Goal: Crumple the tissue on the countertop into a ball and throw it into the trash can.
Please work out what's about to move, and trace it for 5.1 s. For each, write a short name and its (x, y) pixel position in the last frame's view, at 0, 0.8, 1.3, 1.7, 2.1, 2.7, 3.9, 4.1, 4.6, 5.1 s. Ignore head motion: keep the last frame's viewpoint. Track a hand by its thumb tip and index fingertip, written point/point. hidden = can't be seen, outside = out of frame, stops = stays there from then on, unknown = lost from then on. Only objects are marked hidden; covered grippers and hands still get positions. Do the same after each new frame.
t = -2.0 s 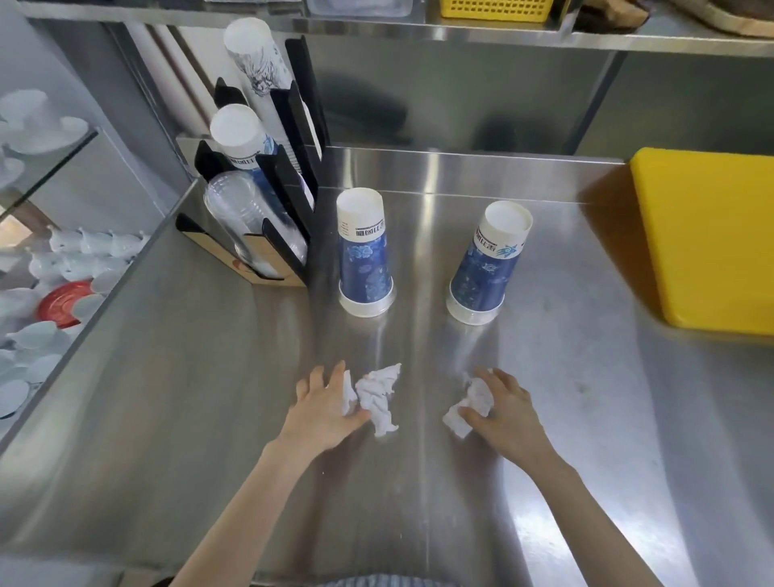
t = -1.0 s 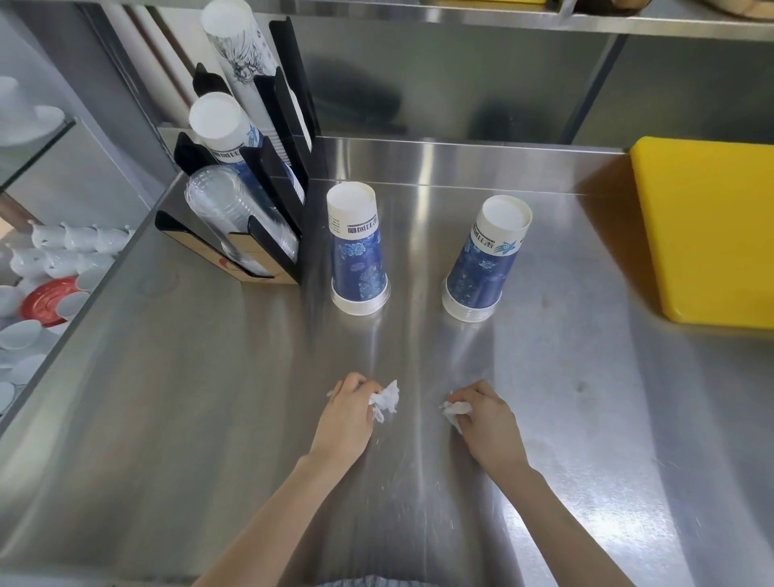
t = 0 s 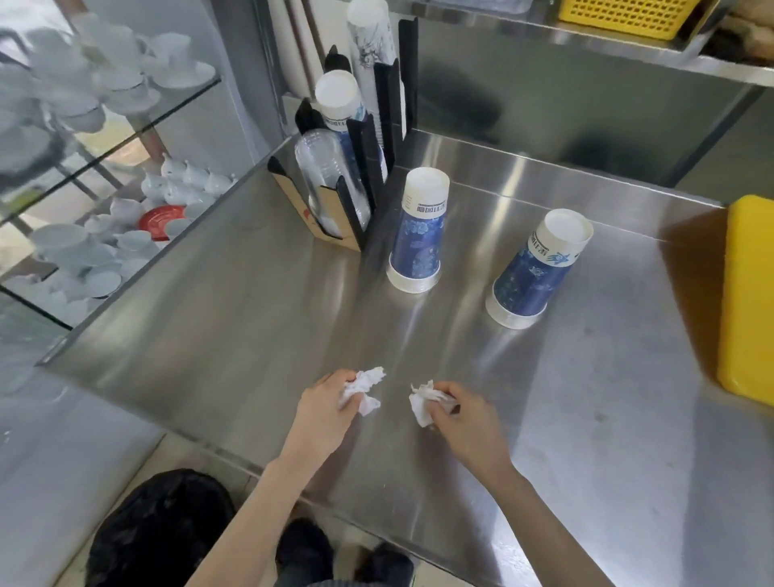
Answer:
crumpled white tissue: (363, 389) (60, 562) outside outside outside (163, 581) (195, 557) stops
crumpled white tissue: (424, 402) (147, 531) outside outside outside (174, 561) (195, 551) (195, 551) (195, 551) hidden
left hand: (355, 391)/(358, 383) (15, 571)/(52, 541) outside outside outside outside/(142, 577) (159, 565)/(147, 557) (141, 569)/(124, 559) outside/(6, 579) outside
right hand: (433, 401)/(422, 392) (165, 524)/(142, 529) outside outside outside (172, 559)/(169, 560) (173, 559)/(179, 536) (155, 556)/(162, 526) (62, 579)/(70, 528) outside

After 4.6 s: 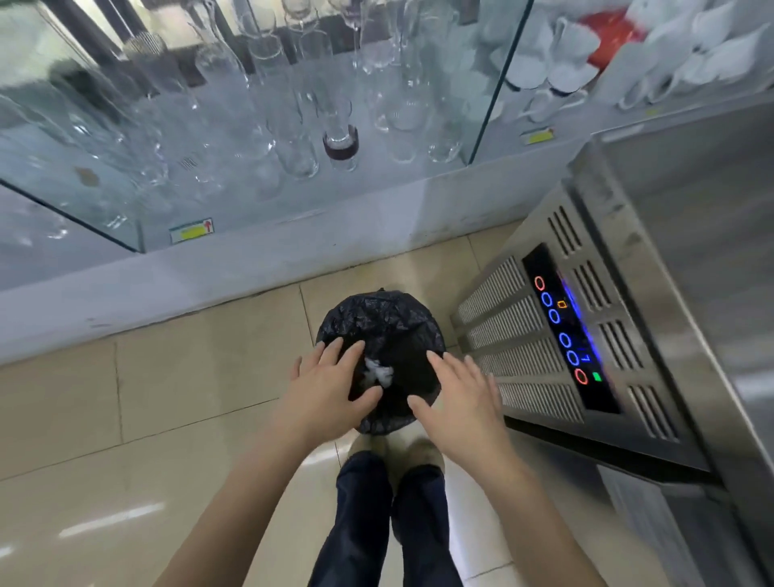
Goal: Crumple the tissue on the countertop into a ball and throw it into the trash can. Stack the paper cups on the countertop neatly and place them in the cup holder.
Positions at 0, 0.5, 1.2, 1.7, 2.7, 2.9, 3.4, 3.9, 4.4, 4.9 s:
left hand: (380, 376)/(364, 325) (414, 360)/(394, 276) outside unknown
right hand: (411, 382)/(430, 333) (469, 396)/(514, 304) outside unknown

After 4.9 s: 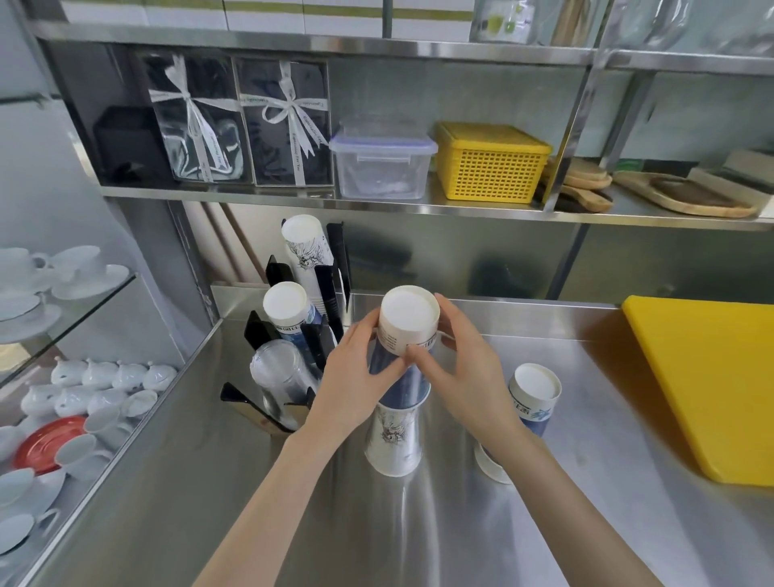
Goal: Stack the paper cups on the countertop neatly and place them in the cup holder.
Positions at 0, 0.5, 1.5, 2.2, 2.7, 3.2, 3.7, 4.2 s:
blue paper cup: (404, 347) (407, 385) (397, 521) (394, 536) stops
blue paper cup: (531, 403) (531, 403) (531, 403) (531, 403) (531, 403) (512, 418) (517, 406) (530, 384)
left hand: (411, 350)/(386, 300) (426, 416)/(390, 329) (395, 540)/(380, 476) (427, 489)/(418, 416) (525, 447)/(514, 380) (529, 429)/(509, 376) (534, 415)/(513, 377) (548, 398)/(523, 354)
right hand: (404, 346)/(426, 292) (409, 398)/(435, 323) (407, 528)/(411, 466) (473, 510)/(472, 444) (553, 456)/(553, 398) (527, 406)/(543, 361) (530, 395)/(546, 349) (544, 378)/(563, 325)

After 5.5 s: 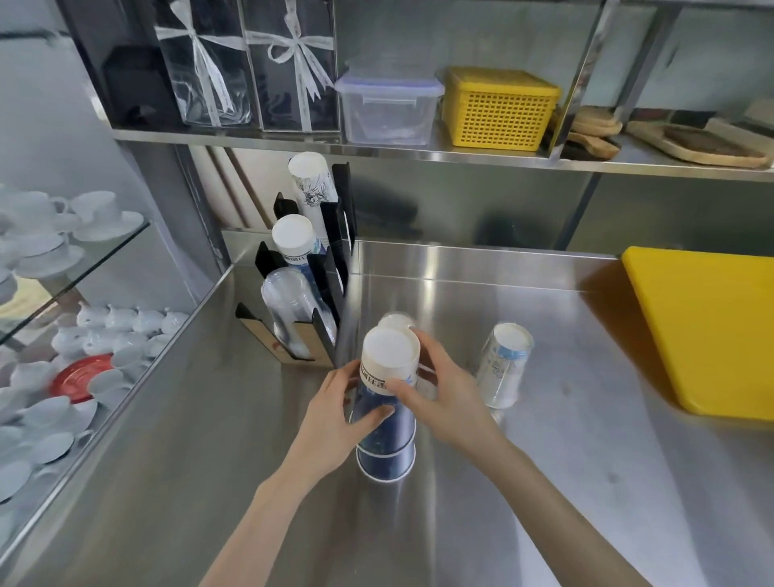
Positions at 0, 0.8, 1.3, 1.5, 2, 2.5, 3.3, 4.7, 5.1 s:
blue paper cup: (388, 390) (360, 415) stops
clear plastic cup: (397, 321) (397, 321) (397, 321) (397, 321) (393, 351) (413, 304) (469, 417) (462, 440) (462, 440)
left hand: (390, 405)/(367, 357) (362, 431)/(344, 389) (365, 344)/(360, 319) (375, 315)/(373, 303) (376, 316)/(381, 325) (410, 304)/(407, 271) (474, 434)/(457, 386) (516, 352)/(507, 307) (522, 354)/(517, 316)
right hand: (385, 383)/(400, 325) (350, 411)/(363, 365) (398, 352)/(401, 328) (413, 329)/(419, 311) (415, 328)/(410, 327) (441, 281)/(430, 274) (503, 396)/(487, 381) (522, 383)/(543, 354) (506, 376)/(524, 349)

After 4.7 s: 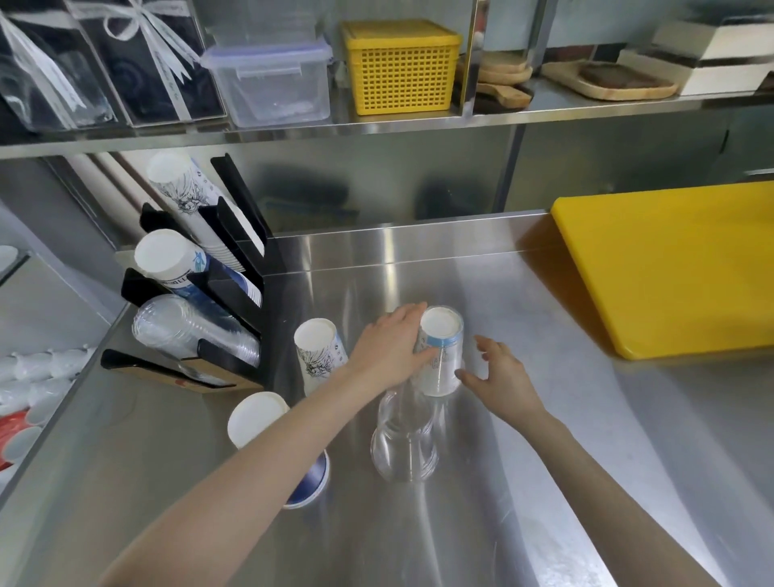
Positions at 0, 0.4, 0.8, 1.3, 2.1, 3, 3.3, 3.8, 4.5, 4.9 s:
clear plastic cup: (438, 350) (440, 349) (446, 325) (426, 327) (396, 428) (388, 433) stops
white paper cup with blue band: (438, 351) (438, 351) (438, 351) (438, 351) (438, 351) (438, 351) (437, 347) (420, 300) (298, 301) (308, 336)
left hand: (439, 343)/(426, 294) (450, 340)/(443, 299) (457, 315)/(447, 273) (445, 322)/(424, 268) (409, 427)/(390, 374) (423, 349)/(404, 318) (435, 346)/(422, 318) (418, 298)/(402, 260) (297, 303)/(273, 264) (306, 340)/(291, 307)
right hand: (455, 371)/(474, 334) (440, 365)/(457, 330) (445, 345)/(464, 310) (424, 367)/(442, 318) (397, 454)/(409, 406) (448, 354)/(461, 315) (442, 350)/(457, 310) (422, 296)/(440, 257) (308, 287)/(309, 254) (319, 322)/(316, 298)

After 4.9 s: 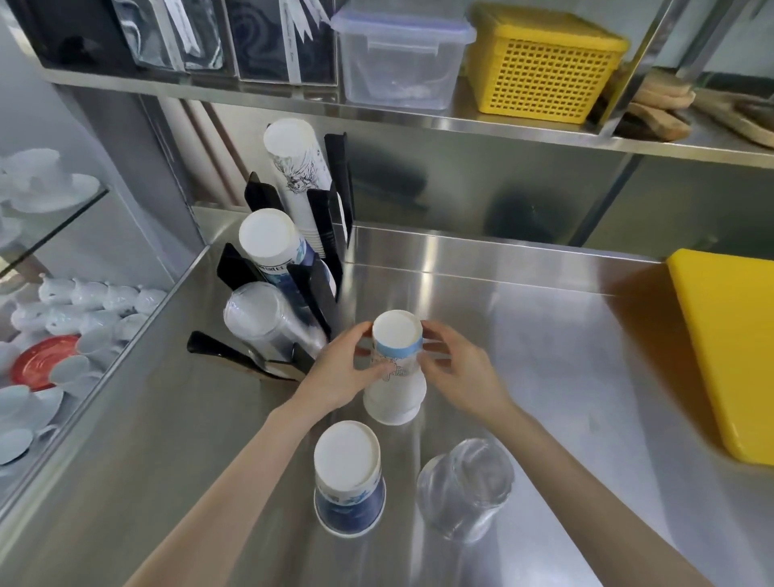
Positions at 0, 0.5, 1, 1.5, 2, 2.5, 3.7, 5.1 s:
white paper cup with blue band: (395, 357) (394, 373) (394, 373) (421, 341) (441, 281) (355, 198) (279, 124) (272, 143)
left hand: (395, 364)/(381, 319) (390, 389)/(375, 342) (387, 405)/(381, 368) (412, 371)/(403, 327) (427, 321)/(403, 259) (339, 248)/(311, 168) (283, 163)/(272, 122) (259, 185)/(267, 138)
right hand: (418, 350)/(416, 319) (407, 379)/(417, 329) (394, 380)/(400, 326) (418, 345)/(429, 286) (440, 293)/(469, 207) (347, 201)/(372, 62) (278, 131)/(287, 67) (315, 219)/(303, 149)

